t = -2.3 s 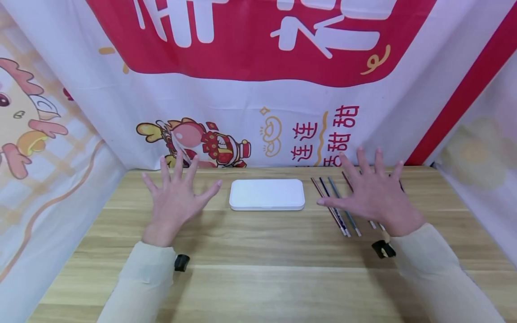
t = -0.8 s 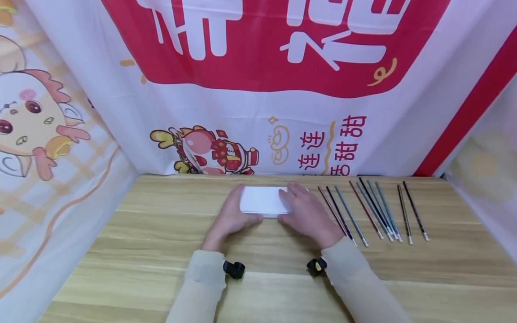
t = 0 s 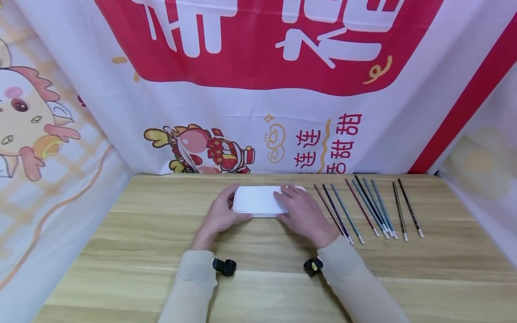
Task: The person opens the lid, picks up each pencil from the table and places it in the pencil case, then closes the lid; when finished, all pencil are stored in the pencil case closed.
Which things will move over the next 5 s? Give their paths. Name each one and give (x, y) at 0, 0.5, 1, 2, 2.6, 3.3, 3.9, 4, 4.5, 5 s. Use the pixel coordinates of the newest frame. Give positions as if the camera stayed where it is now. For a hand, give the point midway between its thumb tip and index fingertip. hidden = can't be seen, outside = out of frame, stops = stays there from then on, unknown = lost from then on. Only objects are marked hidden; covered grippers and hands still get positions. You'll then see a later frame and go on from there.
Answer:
right hand: (271, 204) (271, 204) (263, 207) (261, 206) (258, 204) (259, 204) (261, 209) stops

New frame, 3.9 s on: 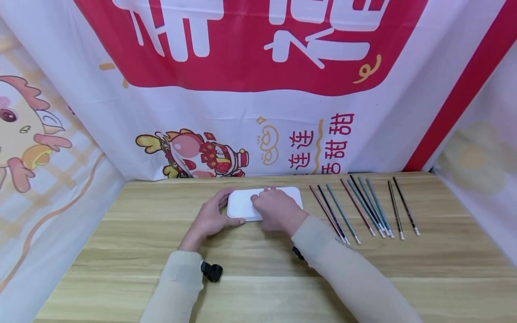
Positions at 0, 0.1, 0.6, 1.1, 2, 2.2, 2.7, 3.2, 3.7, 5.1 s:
right hand: (256, 212) (255, 211) (256, 212) (259, 210) (285, 204) (285, 201) (286, 181) (290, 165) (289, 167) (386, 193)

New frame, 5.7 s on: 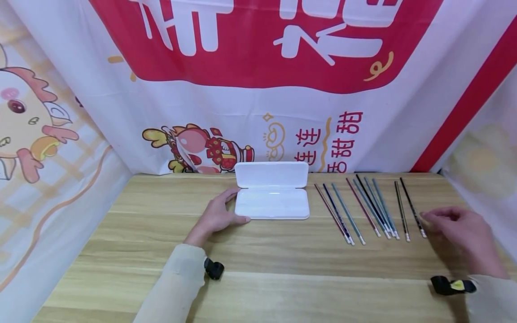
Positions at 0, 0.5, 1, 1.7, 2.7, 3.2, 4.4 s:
black pencil: (413, 207) (412, 206) (412, 207) (414, 207) (420, 190) (403, 179) (357, 182)
right hand: (424, 213) (420, 223) (417, 227) (419, 226) (426, 211) (410, 204) (374, 203)

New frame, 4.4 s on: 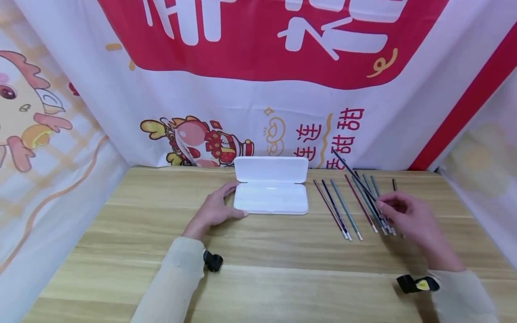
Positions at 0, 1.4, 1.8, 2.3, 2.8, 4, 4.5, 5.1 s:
black pencil: (357, 179) (271, 191) (271, 196) stops
right hand: (372, 200) (295, 189) (291, 192) (291, 194) (289, 195) (292, 189) (308, 196) (355, 214)

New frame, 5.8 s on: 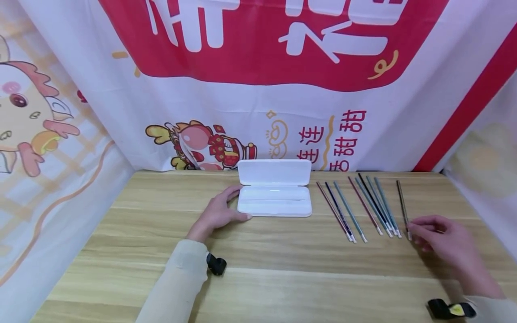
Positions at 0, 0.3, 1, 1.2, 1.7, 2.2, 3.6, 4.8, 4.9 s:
black pencil: (404, 210) (404, 210) (404, 210) (404, 210) (399, 209) (399, 210) (391, 195) (335, 200) (330, 198)
right hand: (404, 223) (408, 225) (406, 227) (406, 228) (405, 232) (405, 233) (407, 220) (361, 208) (357, 206)

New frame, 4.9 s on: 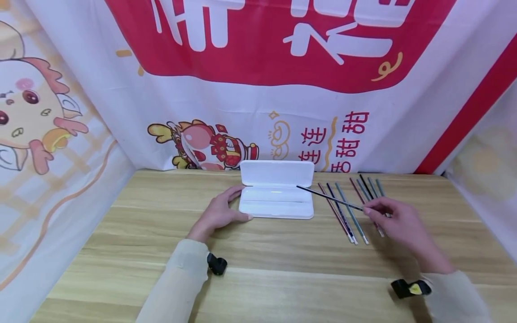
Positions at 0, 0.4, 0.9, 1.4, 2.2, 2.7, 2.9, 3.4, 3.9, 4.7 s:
black pencil: (333, 199) (312, 194) (292, 196) (282, 198) (276, 198) stops
right hand: (359, 207) (338, 198) (317, 193) (305, 192) (296, 193) stops

